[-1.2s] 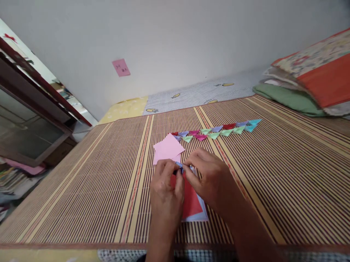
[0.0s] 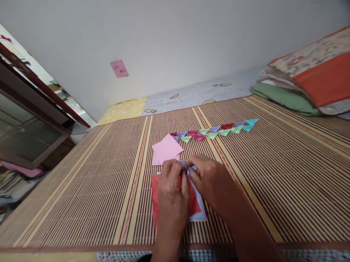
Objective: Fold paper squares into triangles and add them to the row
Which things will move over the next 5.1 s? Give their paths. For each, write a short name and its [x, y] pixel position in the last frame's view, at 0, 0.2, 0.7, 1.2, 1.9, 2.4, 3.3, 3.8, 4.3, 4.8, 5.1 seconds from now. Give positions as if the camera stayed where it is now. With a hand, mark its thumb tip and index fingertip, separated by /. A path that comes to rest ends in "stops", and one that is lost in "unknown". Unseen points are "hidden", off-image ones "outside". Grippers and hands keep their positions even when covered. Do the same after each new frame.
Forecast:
blue folded paper triangle: [185, 166] [186, 166] [187, 168] [188, 169] [186, 171] [185, 176] [187, 170] [186, 170] [182, 170] stops
left hand: [181, 171]/[189, 173] [181, 170]/[189, 171] [182, 170]/[188, 172] [186, 172]/[191, 172] [181, 172]/[188, 170] [181, 175]/[190, 174] [180, 171]/[187, 170] [180, 172]/[187, 172] [180, 172]/[188, 171] [162, 158]/[180, 157] [168, 156]/[184, 157]
right hand: [191, 167]/[187, 170] [192, 170]/[185, 170] [194, 170]/[187, 170] [195, 173]/[189, 171] [193, 171]/[190, 175] [188, 173]/[187, 177] [192, 173]/[187, 171] [190, 167]/[187, 171] [184, 166]/[184, 173] [188, 168]/[185, 173] [185, 170]/[179, 173]

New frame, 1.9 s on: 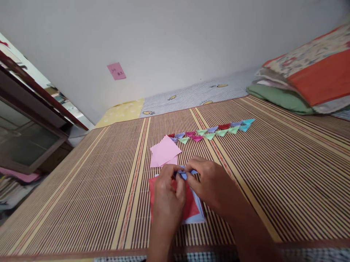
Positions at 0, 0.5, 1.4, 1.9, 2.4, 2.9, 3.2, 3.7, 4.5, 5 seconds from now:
left hand: [179, 173]/[185, 172] [178, 177]/[187, 176] [178, 173]/[184, 172] [177, 174]/[184, 174] [178, 174]/[185, 172] [159, 160]/[177, 158] [165, 159]/[181, 159] [172, 160]/[186, 163] [191, 174]/[189, 171] [176, 167]/[181, 161]
right hand: [191, 172]/[187, 177] [186, 174]/[184, 179] [189, 174]/[184, 173] [187, 169]/[185, 173] [181, 168]/[181, 175] [185, 170]/[182, 175] [182, 172]/[177, 175] [185, 168]/[183, 176] [189, 168]/[188, 175] [183, 166]/[183, 174]

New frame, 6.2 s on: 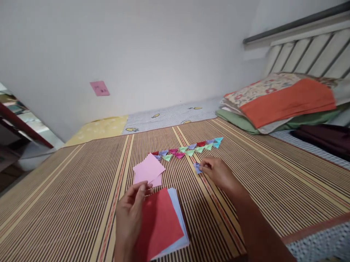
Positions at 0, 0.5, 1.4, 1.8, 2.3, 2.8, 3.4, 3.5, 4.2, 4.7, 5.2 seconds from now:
blue folded paper triangle: [197, 168] [173, 171] [148, 159] [142, 163] [142, 160] [142, 158] stops
pink paper square: [149, 168] [152, 169] [124, 189] stops
pink paper square: [151, 181] [153, 182] [136, 194] stops
left hand: [143, 185]/[146, 184] [144, 163]/[141, 160] [117, 190]/[114, 189] [117, 190]/[114, 188] [117, 190]/[115, 189] stops
right hand: [200, 167]/[201, 171] [177, 172]/[177, 175] [148, 159]/[149, 157] [142, 163]/[143, 158] unknown

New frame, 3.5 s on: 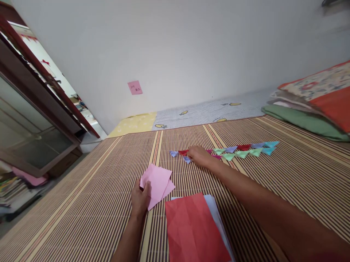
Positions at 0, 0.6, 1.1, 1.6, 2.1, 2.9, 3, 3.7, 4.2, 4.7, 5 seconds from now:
right hand: [188, 159]/[187, 155] [189, 157]/[189, 153] [174, 150]/[174, 146] unknown

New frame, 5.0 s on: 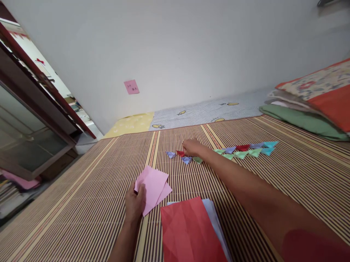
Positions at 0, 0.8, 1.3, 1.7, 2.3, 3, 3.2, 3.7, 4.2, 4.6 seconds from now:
right hand: [182, 152]/[182, 147] [171, 154]/[170, 150] [181, 152]/[180, 149] [180, 153]/[180, 150] unknown

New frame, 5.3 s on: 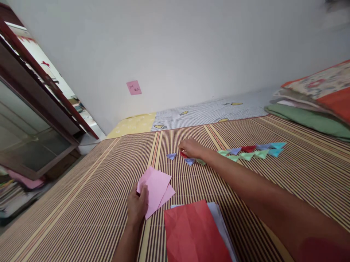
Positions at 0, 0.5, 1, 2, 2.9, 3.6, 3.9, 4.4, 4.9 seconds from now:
blue folded paper triangle: [171, 156] [172, 156] [173, 156] [176, 156] [174, 155] [178, 158] stops
pink paper square: [155, 188] [156, 188] [156, 188] [155, 189] [156, 188] [163, 225] [199, 243] [198, 234] [206, 242]
pink paper square: [168, 193] [168, 193] [168, 193] [168, 193] [169, 195] [141, 190] [192, 200] [183, 188] [163, 193]
right hand: [181, 154]/[180, 150] [173, 155]/[172, 150] [173, 155]/[172, 150] [179, 154]/[178, 149] [170, 155]/[171, 151] [225, 193]/[210, 192] [219, 215]/[207, 205] [215, 234]/[206, 219] [220, 235]/[210, 210]

